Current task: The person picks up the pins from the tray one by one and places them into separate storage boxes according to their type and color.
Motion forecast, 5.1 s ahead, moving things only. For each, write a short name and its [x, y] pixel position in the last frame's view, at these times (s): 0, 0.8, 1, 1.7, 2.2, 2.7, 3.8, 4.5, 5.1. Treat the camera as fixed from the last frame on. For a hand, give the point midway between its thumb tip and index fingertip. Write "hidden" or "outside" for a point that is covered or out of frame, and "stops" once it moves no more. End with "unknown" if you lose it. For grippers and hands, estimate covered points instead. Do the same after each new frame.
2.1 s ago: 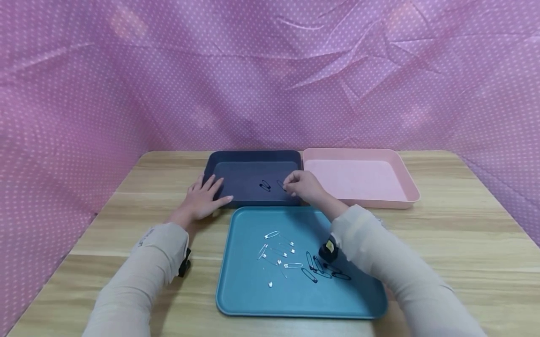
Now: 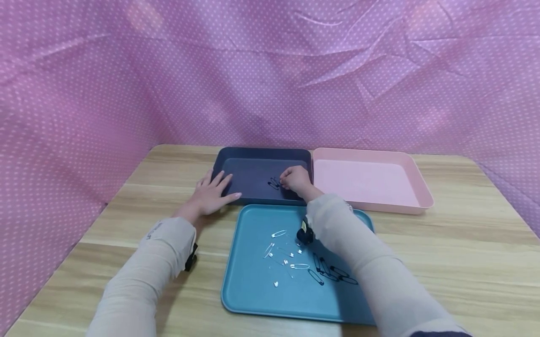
right hand: [277, 181] [278, 180] [277, 179] [287, 181] [295, 191] [303, 203] [323, 232] [335, 254] [337, 266]

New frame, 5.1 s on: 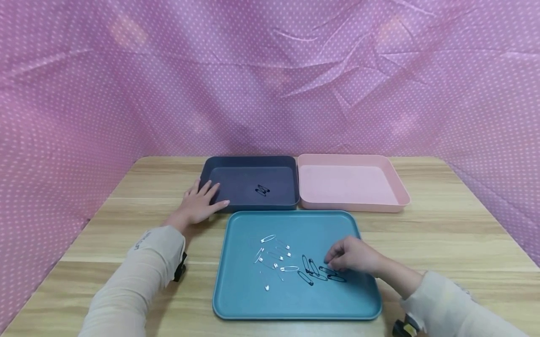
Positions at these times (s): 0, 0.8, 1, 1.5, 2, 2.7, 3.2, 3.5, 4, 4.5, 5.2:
black safety pin: [327, 271] [326, 270] [326, 269] [326, 266] [319, 254] [310, 226] [300, 207] [294, 199] [285, 190] [274, 182] [268, 183]
right hand: [323, 264] [322, 268] [322, 268] [321, 264] [315, 251] [307, 225] [296, 208] [290, 199] [282, 190] [273, 183] [268, 182]

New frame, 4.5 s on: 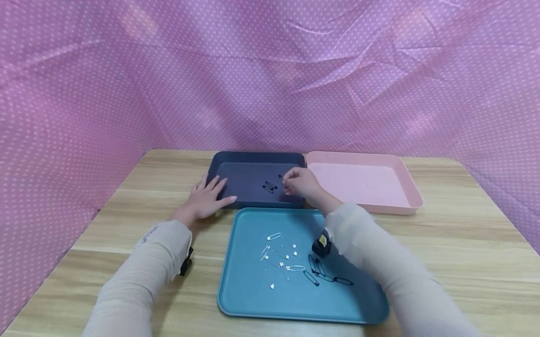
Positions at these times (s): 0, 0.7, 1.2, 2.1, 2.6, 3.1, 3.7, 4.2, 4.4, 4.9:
right hand: [281, 181] [276, 180] [275, 181] [280, 178] [290, 186] [299, 198] [308, 215] [317, 230] [318, 236] [327, 250]

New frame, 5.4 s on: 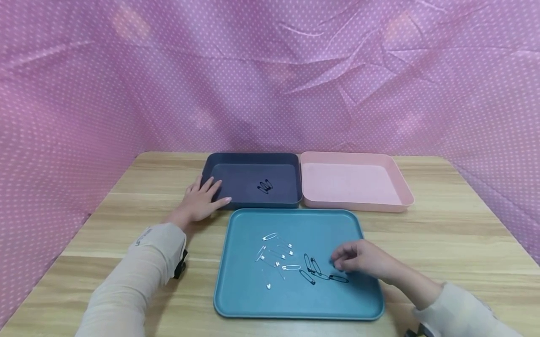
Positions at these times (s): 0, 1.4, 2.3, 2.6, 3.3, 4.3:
black safety pin: [338, 278] [336, 274] [314, 232] [305, 215] [289, 190] [271, 181]
right hand: [329, 262] [334, 272] [312, 232] [303, 216] [288, 190] [271, 181]

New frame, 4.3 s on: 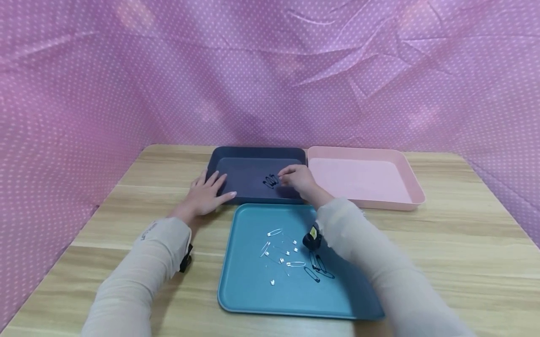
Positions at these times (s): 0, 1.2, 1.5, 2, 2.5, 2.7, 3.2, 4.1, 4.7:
black safety pin: [278, 177] [267, 177] stops
right hand: [277, 177] [265, 175] [266, 173] [271, 175] [280, 181] [283, 184] [291, 196] [307, 226] [319, 252]

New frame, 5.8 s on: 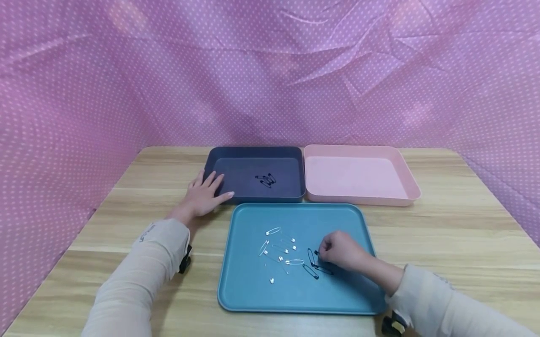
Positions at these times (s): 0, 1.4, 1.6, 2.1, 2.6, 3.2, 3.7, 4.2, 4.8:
black safety pin: [319, 257] [298, 198] [292, 189] [279, 178] [275, 174] [270, 175] stops
right hand: [316, 255] [295, 199] [290, 191] [278, 179] [275, 174] [271, 175] [269, 173] [271, 172] [279, 176]

